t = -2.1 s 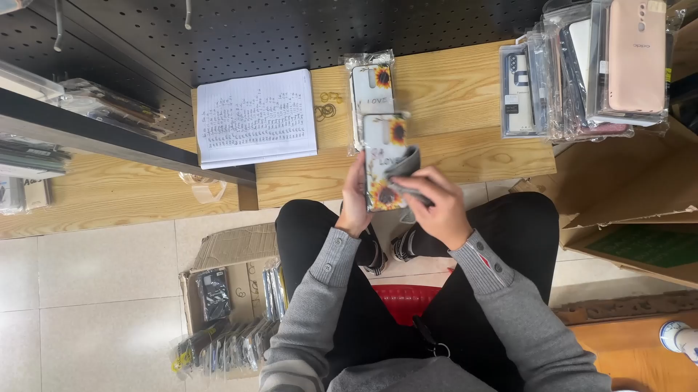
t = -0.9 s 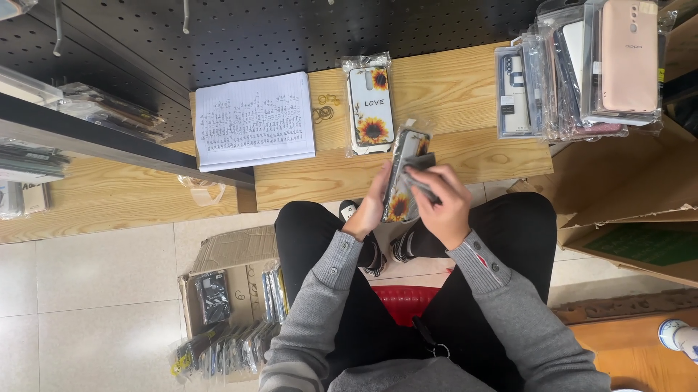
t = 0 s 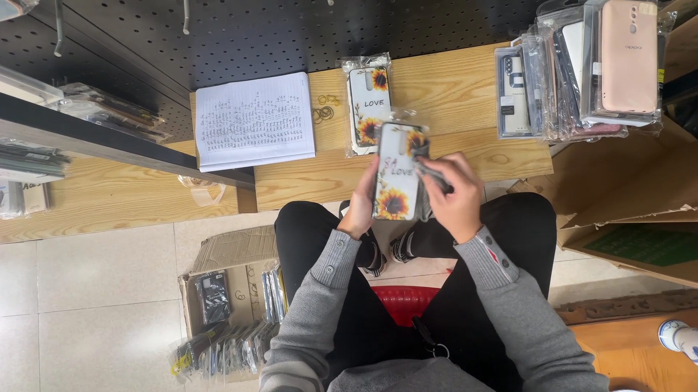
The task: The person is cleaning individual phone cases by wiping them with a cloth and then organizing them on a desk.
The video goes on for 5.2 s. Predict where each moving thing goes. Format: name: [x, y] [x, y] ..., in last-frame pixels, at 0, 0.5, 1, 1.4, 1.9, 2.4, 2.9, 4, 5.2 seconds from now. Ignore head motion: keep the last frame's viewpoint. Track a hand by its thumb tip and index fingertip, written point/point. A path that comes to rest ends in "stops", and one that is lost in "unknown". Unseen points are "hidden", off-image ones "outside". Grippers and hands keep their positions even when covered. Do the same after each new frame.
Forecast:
sunflower LOVE phone case in plastic sleeve marked 8A: [399, 171] [388, 166] [412, 181] [409, 186] [400, 180] [402, 178] [388, 165] [404, 177] [404, 170]
gray cleaning cloth: [428, 176] [413, 169] [446, 159] [434, 160] [409, 172] [413, 168] [402, 175] [442, 158] [438, 164]
left hand: [377, 158]/[403, 154] [367, 151]/[389, 145] [403, 166]/[414, 167] [389, 161]/[404, 170] [390, 149]/[424, 159] [375, 154]/[430, 169] [349, 148]/[389, 143] [388, 156]/[418, 160] [412, 174]/[384, 130]
right hand: [425, 168]/[422, 161] [409, 180]/[403, 174] [442, 156]/[442, 151] [426, 167]/[424, 160] [407, 185]/[395, 179] [406, 184]/[398, 174] [398, 193]/[388, 184] [438, 157]/[439, 153] [433, 161]/[433, 158]

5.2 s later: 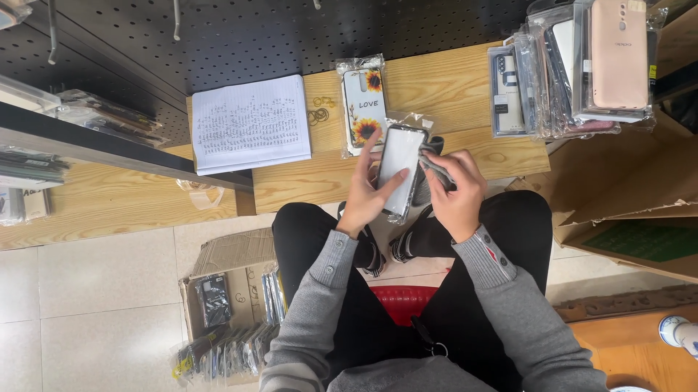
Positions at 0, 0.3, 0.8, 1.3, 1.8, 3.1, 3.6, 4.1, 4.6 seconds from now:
sunflower LOVE phone case in plastic sleeve marked 8A: [399, 170] [382, 160] [405, 176] [413, 183] [402, 184] [404, 177] [404, 176] [394, 166] [383, 147]
gray cleaning cloth: [432, 163] [413, 175] [437, 157] [444, 153] [409, 172] [411, 163] [433, 162] [421, 172] [416, 172]
left hand: [406, 173]/[379, 131] [387, 155]/[361, 137] [414, 173]/[406, 147] [417, 188]/[419, 164] [372, 150]/[416, 153] [371, 154]/[409, 150] [375, 161]/[401, 154] [377, 151]/[385, 144] [366, 132]/[376, 126]
right hand: [428, 161]/[427, 157] [409, 179]/[402, 171] [434, 162]/[432, 155] [435, 159]/[433, 153] [397, 190]/[385, 185] [403, 178]/[393, 173] [429, 154]/[426, 148] [418, 169]/[412, 159] [408, 179]/[405, 171]

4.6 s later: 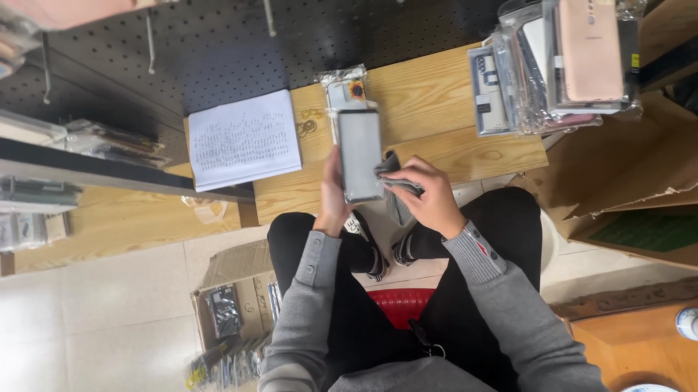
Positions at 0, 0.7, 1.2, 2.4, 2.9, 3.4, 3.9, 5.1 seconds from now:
sunflower LOVE phone case in plastic sleeve marked 8A: [360, 155] [421, 94] stops
sunflower LOVE phone case in plastic sleeve: [348, 102] [348, 102] [348, 102] [360, 160] [381, 173] [375, 169] [359, 166] [386, 181]
gray cleaning cloth: [393, 176] [413, 185] [410, 186] [381, 167] [408, 150] [397, 165] [369, 183] [411, 166]
left hand: [339, 142]/[353, 134] [442, 90]/[428, 64] [431, 93]/[404, 68] [345, 160]/[343, 150] [377, 158]/[373, 151] [362, 158]/[363, 151] [326, 159]/[349, 150] [380, 177]/[387, 161]
right hand: [386, 183]/[382, 176] [402, 179]/[395, 175] [400, 177]/[399, 177] [378, 185]/[368, 178] [405, 160]/[399, 152] [395, 170]/[389, 162] [366, 200]/[355, 197] [406, 156]/[404, 151]

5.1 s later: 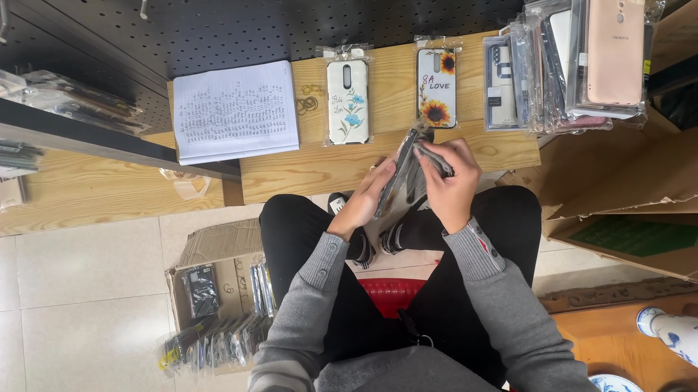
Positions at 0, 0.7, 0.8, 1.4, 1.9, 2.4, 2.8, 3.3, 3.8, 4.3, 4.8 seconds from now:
sunflower LOVE phone case in plastic sleeve: [398, 172] [401, 177] [393, 167] [398, 169] [409, 182] [374, 154] [391, 166] [369, 155] [392, 172] [368, 155] [394, 164]
gray cleaning cloth: [426, 159] [427, 156] [404, 158] [422, 153] [436, 154] [404, 162] [423, 152] [398, 171] [438, 151] [395, 174] [446, 146]
left hand: [393, 167]/[400, 151] [398, 160]/[413, 153] [392, 146]/[401, 142] [396, 157]/[396, 137] [416, 174]/[416, 158] [351, 145]/[357, 132] [369, 154]/[376, 143] [344, 147]/[368, 140] [367, 164]/[388, 167] [343, 149]/[369, 144] [375, 155]/[387, 149]
right hand: [422, 148]/[421, 143] [415, 151]/[419, 147] [391, 172]/[391, 165] [415, 155]/[411, 149] [423, 145]/[424, 139] [395, 171]/[393, 164] [417, 152]/[417, 147] [387, 184]/[390, 175] [429, 144]/[431, 141] [386, 189]/[387, 181] [439, 141]/[441, 136]

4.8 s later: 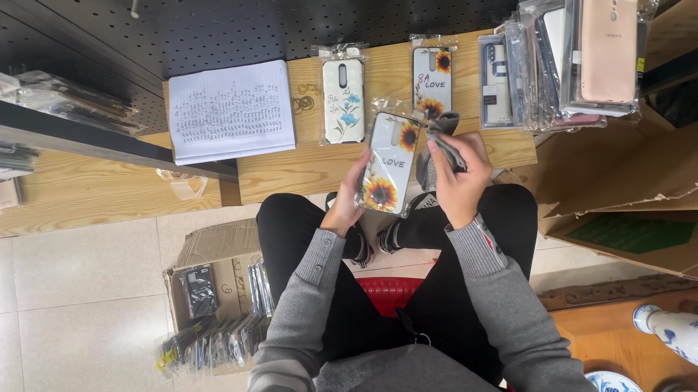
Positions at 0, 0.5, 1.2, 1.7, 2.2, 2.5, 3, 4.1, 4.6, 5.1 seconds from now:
sunflower LOVE phone case in plastic sleeve: [389, 162] [376, 156] [352, 145] [391, 165] [381, 159] [392, 171] [378, 156] [382, 160] [398, 182] [397, 179]
gray cleaning cloth: [441, 144] [386, 169] [379, 168] [415, 151] [382, 173] [410, 163] [376, 176] [380, 177] [425, 162] [434, 159]
left hand: [371, 153]/[383, 148] [358, 146]/[361, 133] [326, 142]/[344, 130] [375, 154]/[383, 146] [354, 146]/[376, 139] [369, 148]/[395, 147] [367, 151]/[375, 138] [370, 150]/[389, 139] [411, 189]/[415, 153] [390, 185]/[402, 158]
right hand: [434, 140]/[436, 134] [382, 183]/[374, 179] [378, 183]/[367, 180] [407, 155]/[400, 148] [377, 188]/[368, 184] [399, 164]/[393, 155] [372, 192]/[362, 189] [369, 185]/[362, 181] [422, 143]/[423, 138] [427, 140]/[428, 136]

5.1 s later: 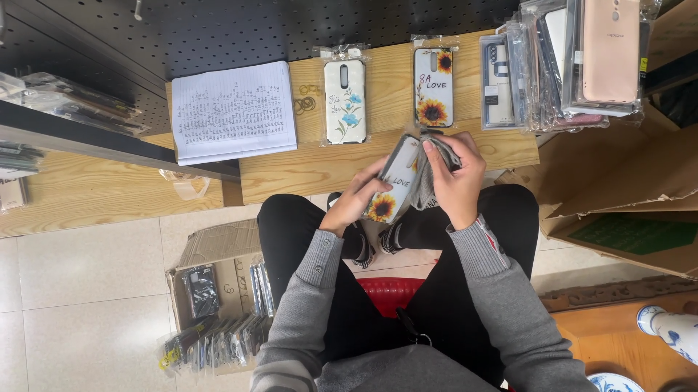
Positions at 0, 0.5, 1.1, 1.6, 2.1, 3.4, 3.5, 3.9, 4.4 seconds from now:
sunflower LOVE phone case in plastic sleeve: [397, 180] [375, 162] [372, 160] [384, 166] [367, 154] [384, 165] [375, 159] [349, 145] [373, 153]
gray cleaning cloth: [434, 159] [410, 159] [400, 168] [424, 154] [394, 177] [425, 151] [407, 165] [402, 184] [374, 181]
left hand: [390, 186]/[402, 159] [353, 166]/[369, 156] [354, 159]/[375, 156] [365, 165]/[386, 165] [352, 154]/[372, 153] [364, 165]/[383, 166] [356, 159]/[375, 158] [330, 148]/[357, 129] [350, 149]/[377, 136]
right hand: [427, 140]/[428, 136] [398, 165]/[399, 159] [392, 170]/[391, 163] [419, 148]/[421, 143] [389, 179]/[389, 170] [412, 151]/[414, 145] [397, 166]/[400, 159] [395, 167]/[398, 161] [367, 195]/[360, 189]

